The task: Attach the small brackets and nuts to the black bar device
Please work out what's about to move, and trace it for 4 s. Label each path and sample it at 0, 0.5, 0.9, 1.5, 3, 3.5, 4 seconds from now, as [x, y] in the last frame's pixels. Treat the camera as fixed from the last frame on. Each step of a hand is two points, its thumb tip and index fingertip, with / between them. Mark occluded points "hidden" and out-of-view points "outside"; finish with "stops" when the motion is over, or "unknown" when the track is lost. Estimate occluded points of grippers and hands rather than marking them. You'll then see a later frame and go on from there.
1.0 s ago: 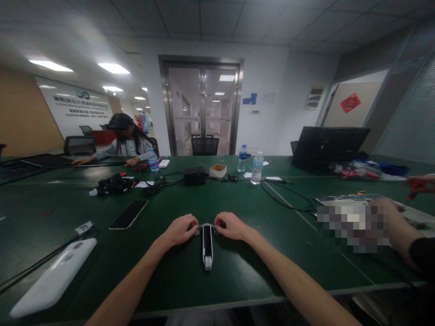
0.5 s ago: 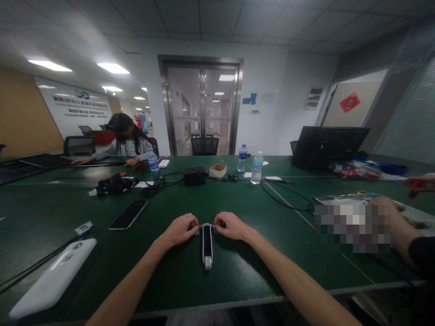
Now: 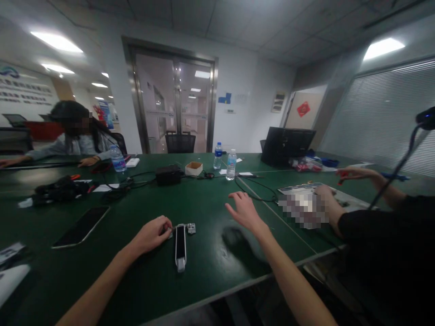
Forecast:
right hand: [228, 204]/[229, 198] [292, 212]/[299, 204] [308, 222]/[315, 211] [309, 224]/[318, 216] [294, 210]/[303, 204] [293, 210]/[303, 202] [227, 214]/[226, 204]

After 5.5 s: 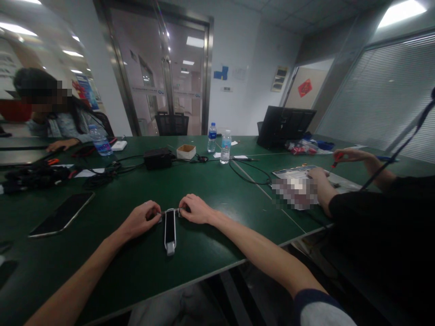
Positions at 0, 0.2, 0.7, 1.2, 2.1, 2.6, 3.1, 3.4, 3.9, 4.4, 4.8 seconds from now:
black bar device with silver frame: [170, 231] [170, 231] [170, 231] [170, 231] [170, 231] [170, 231] [173, 231] [197, 200] [224, 175] hidden hidden
small metal bracket: [159, 218] [159, 218] [159, 218] [160, 218] [161, 220] [161, 221] [161, 220] [185, 201] [217, 174] hidden hidden
right hand: [180, 212]/[181, 210] [181, 211]/[181, 210] [181, 212]/[181, 210] [181, 212]/[181, 210] [183, 211]/[183, 210] [183, 210]/[184, 210] [167, 233]/[167, 218] [198, 201]/[191, 190] [223, 175]/[218, 170] [221, 173]/[220, 172] [220, 172]/[219, 171]

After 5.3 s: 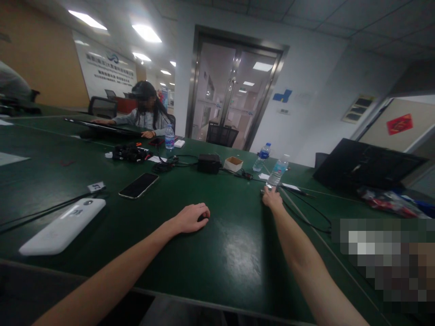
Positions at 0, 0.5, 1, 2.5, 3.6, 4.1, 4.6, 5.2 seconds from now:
right hand: [266, 194]/[265, 190] [266, 194]/[264, 190] [266, 194]/[265, 190] [265, 194]/[274, 191] stops

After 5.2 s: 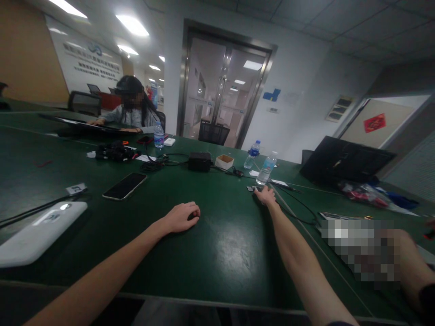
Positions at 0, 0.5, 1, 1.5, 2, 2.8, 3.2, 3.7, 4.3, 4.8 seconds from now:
right hand: [255, 190]/[264, 187] [254, 191]/[261, 187] [254, 191]/[261, 186] [254, 191]/[261, 187] [254, 190]/[263, 189] [266, 185]/[266, 191] [258, 185]/[260, 187] [258, 197]/[262, 198] [257, 199]/[259, 200] [257, 199]/[259, 200]

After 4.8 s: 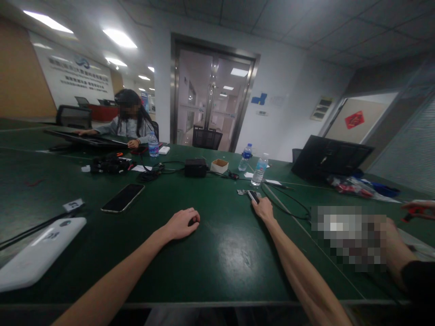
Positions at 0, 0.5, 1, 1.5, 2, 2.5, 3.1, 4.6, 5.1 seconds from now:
black bar device with silver frame: [256, 199] [262, 195] [263, 194] [260, 191] [216, 205] [207, 236] stops
small metal bracket: [241, 192] [241, 192] [241, 192] [241, 192] [241, 192] [241, 192] [241, 192] [228, 210] [229, 208]
small metal bracket: hidden hidden hidden hidden [262, 193] [262, 193] hidden [236, 207] [235, 203]
left hand: [199, 222]/[199, 221] [199, 222]/[199, 222] [199, 222]/[199, 221] [199, 222]/[199, 221] [196, 211]/[195, 206] [196, 214]/[198, 215] [201, 216]/[204, 216] stops
right hand: [254, 198]/[256, 199] [263, 194]/[261, 197] [261, 196]/[264, 191] [262, 196]/[261, 188] [218, 208]/[217, 203] [220, 207]/[220, 208] [248, 183]/[255, 182] [240, 213]/[235, 208] [243, 205]/[240, 206]

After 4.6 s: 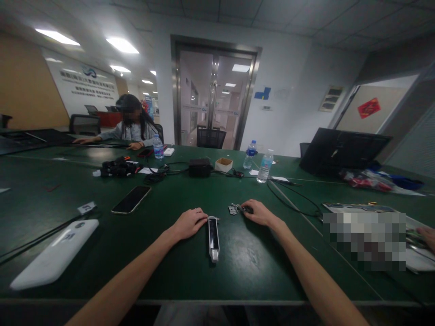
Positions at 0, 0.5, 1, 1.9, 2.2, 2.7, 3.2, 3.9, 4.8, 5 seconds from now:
small metal bracket: [241, 207] [240, 203] [242, 205] [251, 202] [252, 202] [252, 202] [252, 202] [252, 202] hidden hidden
right hand: [246, 213]/[240, 209] [248, 205]/[245, 206] [237, 207]/[238, 206] [249, 202]/[250, 201] [241, 211]/[240, 212] [226, 218]/[223, 219] [224, 217]/[221, 219] [222, 218]/[219, 218] [242, 207]/[242, 206] [243, 206]/[242, 207]

